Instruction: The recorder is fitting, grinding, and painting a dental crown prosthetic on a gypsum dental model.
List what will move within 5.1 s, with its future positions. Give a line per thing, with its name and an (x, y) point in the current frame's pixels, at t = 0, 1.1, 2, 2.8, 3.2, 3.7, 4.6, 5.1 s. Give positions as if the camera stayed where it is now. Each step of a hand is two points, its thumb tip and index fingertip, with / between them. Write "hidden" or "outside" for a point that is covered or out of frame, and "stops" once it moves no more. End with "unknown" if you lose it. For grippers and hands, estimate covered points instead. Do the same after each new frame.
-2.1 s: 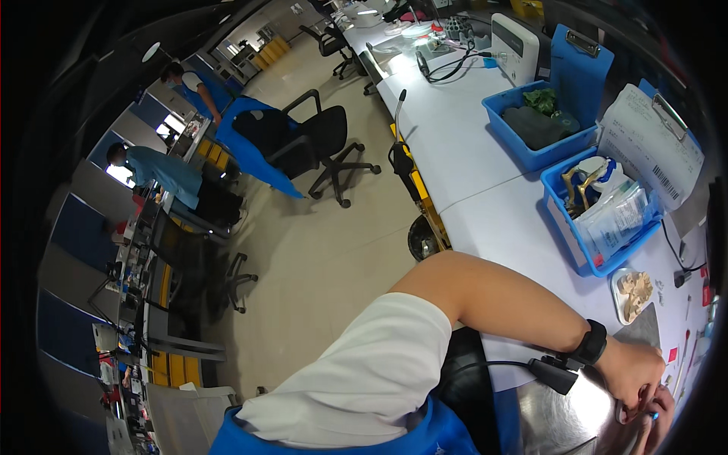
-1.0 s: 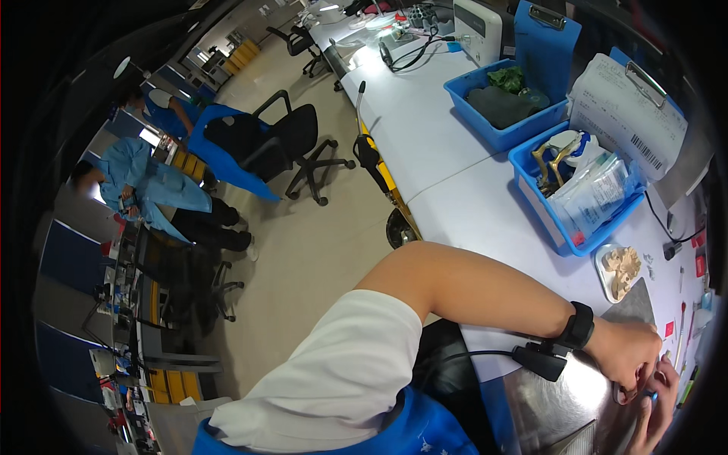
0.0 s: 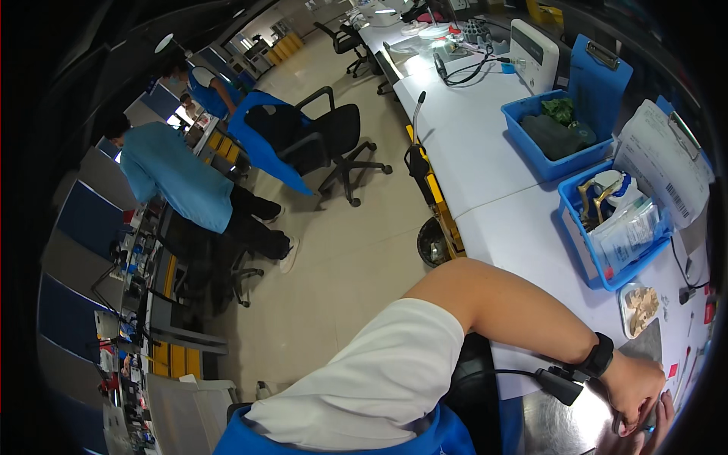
white gypsum model with red marks: (624, 424) (630, 415) (627, 430) (628, 421) (636, 402) (638, 401) (641, 401) (633, 411)
ivory dental crown: hidden (636, 415) (640, 423) hidden hidden (644, 429) stops
wooden paintbrush with red tip: hidden (679, 387) (679, 387) (679, 387) (679, 387) (679, 387) outside hidden
left hand: (628, 430)/(637, 422) (621, 428)/(634, 418) (613, 452)/(633, 426) (643, 428)/(640, 423) (666, 381)/(643, 418) (668, 377)/(644, 419) (668, 374)/(648, 416) (668, 391)/(646, 426)
right hand: (658, 396)/(661, 389) (644, 428)/(656, 417) (617, 442)/(648, 418) (625, 439)/(643, 427) (639, 444)/(646, 438) unknown

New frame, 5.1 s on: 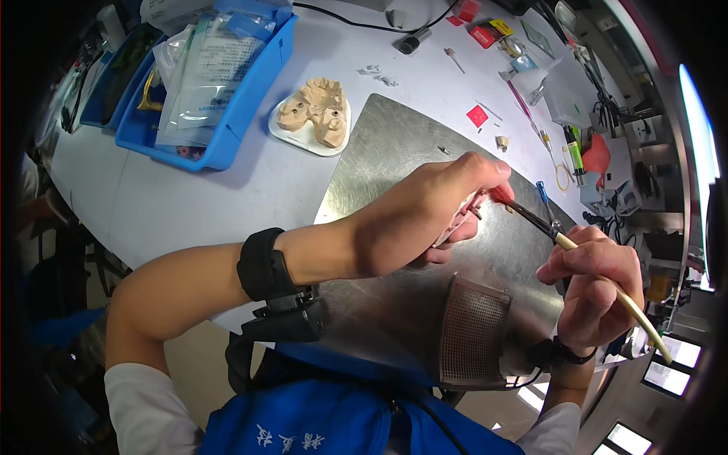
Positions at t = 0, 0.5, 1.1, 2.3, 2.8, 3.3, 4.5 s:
white gypsum model with red marks: (460, 217) (484, 239) (487, 226) (459, 211) (473, 263) (463, 248) (462, 221)
wooden paintbrush with red tip: (580, 255) (571, 289) (559, 275) (526, 291) (584, 262) (582, 280) (546, 289)
left hand: (495, 157)/(511, 209) (514, 212)/(522, 244) (505, 196)/(498, 249) (467, 153)/(497, 223) (530, 220)/(521, 263) (503, 195)/(514, 257) (467, 172)/(505, 249)
right hand: (589, 298)/(571, 253) (605, 305)/(566, 281) (579, 284)/(556, 259) (474, 306)/(507, 267) (631, 256)/(581, 262) (623, 278)/(568, 279) (509, 328)/(530, 272)

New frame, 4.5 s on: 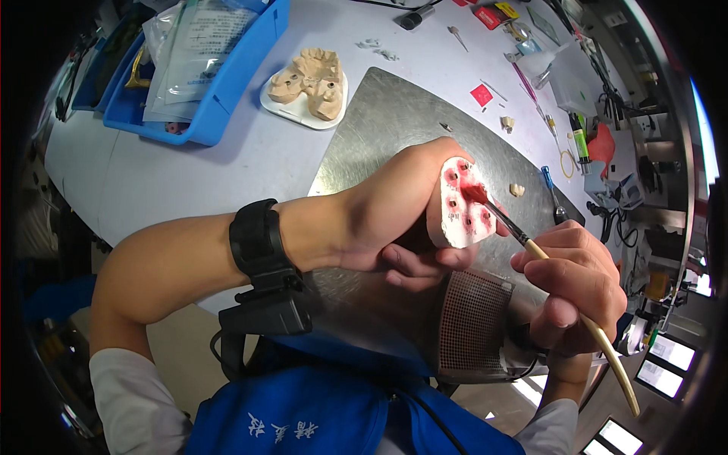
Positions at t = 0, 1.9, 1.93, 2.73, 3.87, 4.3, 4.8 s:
white gypsum model with red marks: (462, 202) (478, 196) (477, 195) (488, 201) (495, 203) (473, 186) (504, 210)
ivory dental crown: (516, 190) (516, 190) (516, 190) (533, 185) (516, 199) (488, 191) (506, 211)
wooden paintbrush with red tip: (557, 276) (568, 161) (567, 160) (560, 168) stops
black rotary grinding handpiece: (560, 215) (560, 215) (560, 215) hidden hidden hidden (594, 259)
left hand: (467, 151)/(507, 233) (502, 159)/(516, 168) (502, 175)/(514, 170) (504, 250)/(513, 179) (510, 255)/(512, 172) (482, 212)/(490, 183) (502, 226)/(479, 202)
right hand: (514, 318)/(536, 258) (584, 200)/(571, 173) (584, 199)/(570, 172) (536, 198)/(533, 175) (513, 217)/(525, 187) (511, 214)/(521, 173) (584, 265)/(593, 242)

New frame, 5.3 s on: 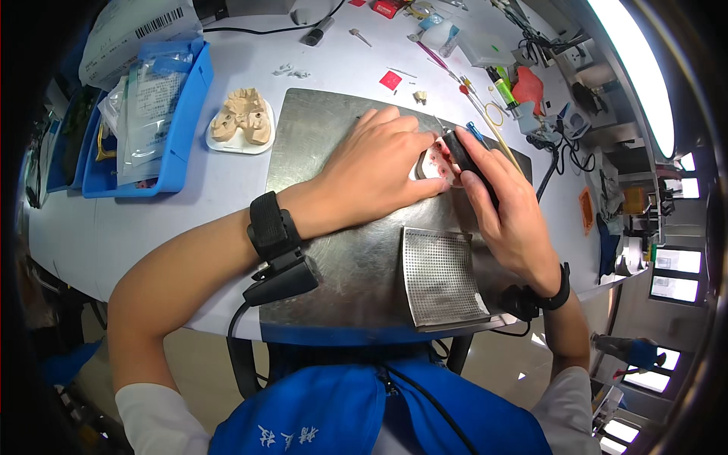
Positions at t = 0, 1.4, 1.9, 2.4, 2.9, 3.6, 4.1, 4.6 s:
white gypsum model with red marks: (437, 163) (449, 162) (449, 162) (451, 162) (450, 164) (452, 163) (437, 166) (452, 202)
ivory dental crown: (446, 157) hidden hidden hidden hidden (452, 158) (457, 168) (463, 179)
black rotary grinding handpiece: (472, 168) (471, 166) (472, 165) (473, 166) (471, 166) (506, 161) (502, 187) (502, 187)
left hand: (443, 187)/(430, 151) (449, 181)/(430, 155) (450, 177)/(428, 155) (449, 179)/(431, 156) (448, 179)/(429, 158) (451, 181)/(442, 131) (431, 189)/(452, 144) (443, 228)/(462, 176)
right hand: (472, 180)/(466, 129) (477, 175)/(473, 128) (481, 176)/(477, 127) (487, 172)/(481, 126) (480, 173)/(476, 125) (507, 168)/(509, 126) (476, 185)/(473, 147) (468, 210)/(483, 179)

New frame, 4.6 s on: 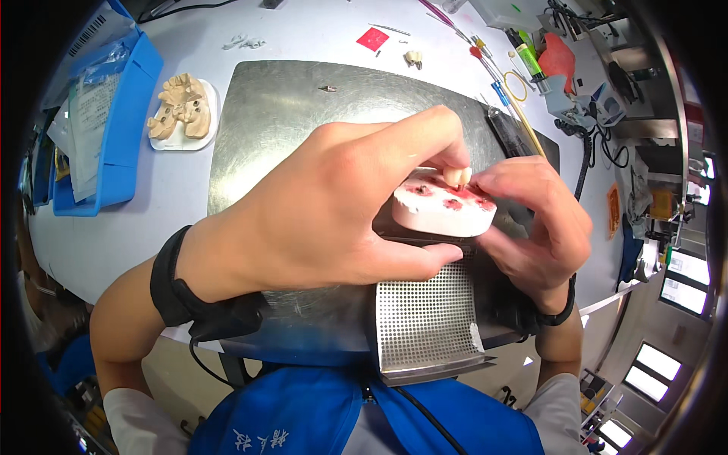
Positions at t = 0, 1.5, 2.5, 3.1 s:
white gypsum model with red marks: (444, 204) (425, 159) (436, 158) (445, 165)
ivory dental crown: (457, 175) (436, 154) (445, 155) (454, 154)
black rotary grinding handpiece: (507, 138) (492, 180) (477, 169) (497, 168)
left hand: (429, 241)/(459, 169) (438, 204)/(430, 98) (443, 197)/(415, 106) (430, 192)/(446, 130)
right hand: (468, 212)/(490, 174) (493, 201)/(494, 125) (475, 191)/(463, 110) (494, 183)/(494, 106)

